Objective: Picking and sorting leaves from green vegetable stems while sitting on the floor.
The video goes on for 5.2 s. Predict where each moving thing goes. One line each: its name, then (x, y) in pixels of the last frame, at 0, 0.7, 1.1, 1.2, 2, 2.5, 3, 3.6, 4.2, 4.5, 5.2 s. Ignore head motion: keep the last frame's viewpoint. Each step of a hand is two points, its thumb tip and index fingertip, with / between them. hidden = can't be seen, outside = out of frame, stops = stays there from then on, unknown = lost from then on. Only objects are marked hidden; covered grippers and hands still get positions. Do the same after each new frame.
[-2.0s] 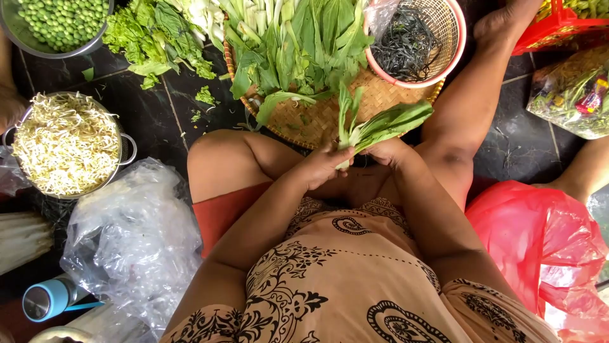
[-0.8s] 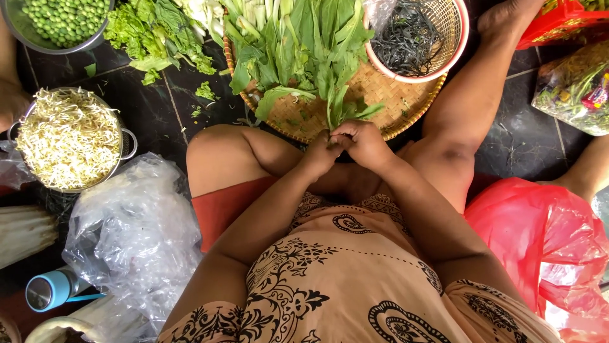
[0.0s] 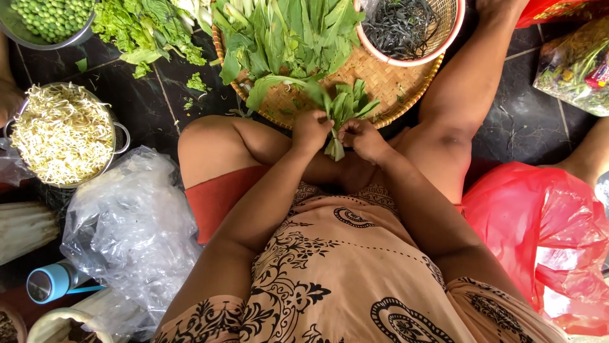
left hand: (332, 120)/(323, 114) (340, 122)/(333, 114) (337, 131)/(343, 121) (336, 131)/(344, 123) (333, 137)/(333, 133) stops
right hand: (340, 135)/(340, 135) (342, 134)/(340, 133) (339, 144)/(336, 143) (339, 144)/(335, 144) (339, 133)/(336, 129) (341, 134)/(340, 118) (343, 134)/(348, 123) (349, 115)/(346, 94) (341, 137)/(339, 132) (339, 141)/(337, 135) (339, 137)/(345, 139)

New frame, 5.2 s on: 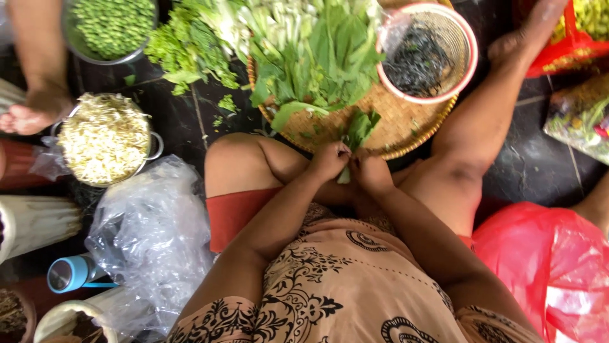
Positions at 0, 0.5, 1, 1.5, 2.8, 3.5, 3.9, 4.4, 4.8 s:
bunch of leafy greens: (357, 136) (356, 135) (353, 134) (352, 135) (343, 129) (343, 128) (343, 129) stops

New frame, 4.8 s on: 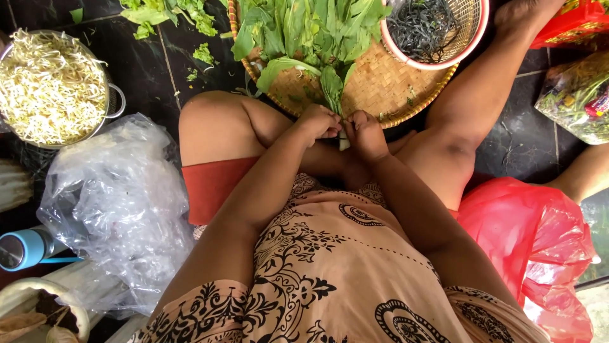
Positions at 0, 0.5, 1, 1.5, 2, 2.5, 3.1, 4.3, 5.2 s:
bunch of leafy greens: (334, 97) (334, 94) (334, 96) (340, 95) (358, 47) hidden hidden hidden hidden
bunch of leafy greens: hidden hidden hidden hidden hidden hidden hidden (334, 67) (345, 83)
left hand: (339, 119)/(337, 120) (342, 122)/(340, 122) (340, 122)/(339, 123) (336, 118)/(333, 122) (310, 59)/(314, 53) (283, 42)/(284, 35) (285, 45)/(285, 39) (327, 67)/(346, 80) (353, 117)/(348, 107)
right hand: (344, 120)/(352, 121) (350, 112)/(359, 107) (342, 121)/(346, 126) (359, 116)/(361, 118) (377, 84)/(381, 70) outside outside (341, 105)/(321, 94) (403, 81)/(395, 78)

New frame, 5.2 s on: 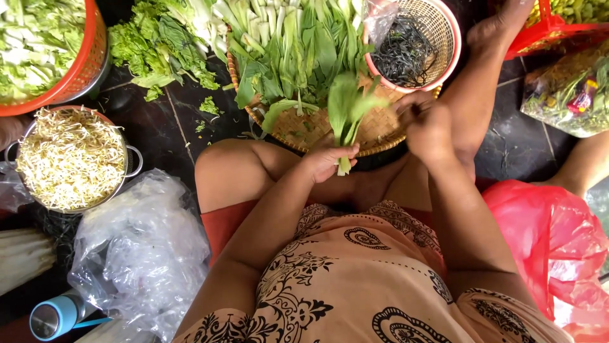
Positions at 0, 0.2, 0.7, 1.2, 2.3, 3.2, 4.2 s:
left hand: (358, 149)/(353, 140) (355, 142)/(358, 136) (355, 144)/(349, 140) (352, 150)/(348, 137) (348, 141)/(345, 126) (362, 137)/(347, 145) (345, 142)/(347, 143)
right hand: (402, 112)/(394, 110) (413, 97)/(409, 99) (353, 134)/(356, 133) (361, 133)/(371, 128) (353, 143)/(356, 136) (340, 153)/(343, 151) (367, 112)/(361, 118)

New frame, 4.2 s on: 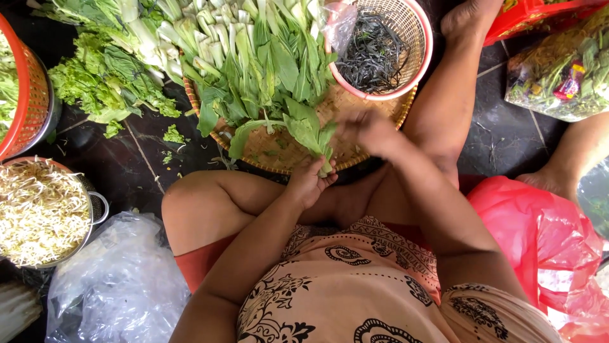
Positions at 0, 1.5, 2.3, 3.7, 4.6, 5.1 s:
bunch of leafy greens: (312, 135) (293, 121) (309, 123) (326, 144) (323, 152) (323, 147)
left hand: (322, 154)/(325, 155) (307, 155)/(314, 149) (319, 161)/(320, 161) (321, 177)/(307, 164) (313, 169)/(312, 162) (315, 170)/(316, 166)
right hand: (338, 126)/(332, 132) (347, 140)/(344, 143) (356, 135)/(355, 140) (315, 165)/(313, 164) (313, 153)/(314, 153) (318, 144)/(319, 144)

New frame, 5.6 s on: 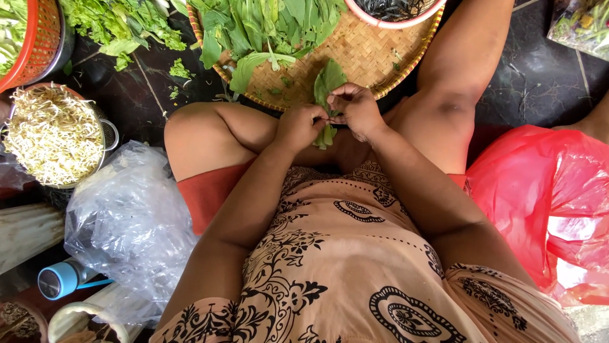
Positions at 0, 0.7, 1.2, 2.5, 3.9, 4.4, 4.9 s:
left hand: (323, 121)/(324, 119) (325, 121)/(321, 121) (326, 118)/(322, 121) (319, 119)/(320, 117) (315, 112)/(318, 111) (314, 105)/(319, 106) (323, 115)/(316, 104)
right hand: (328, 97)/(330, 96) (331, 101)/(330, 97) (334, 102)/(327, 92) (328, 123)/(331, 113) (323, 121)/(324, 115) (337, 114)/(340, 114) (330, 117)/(331, 111)

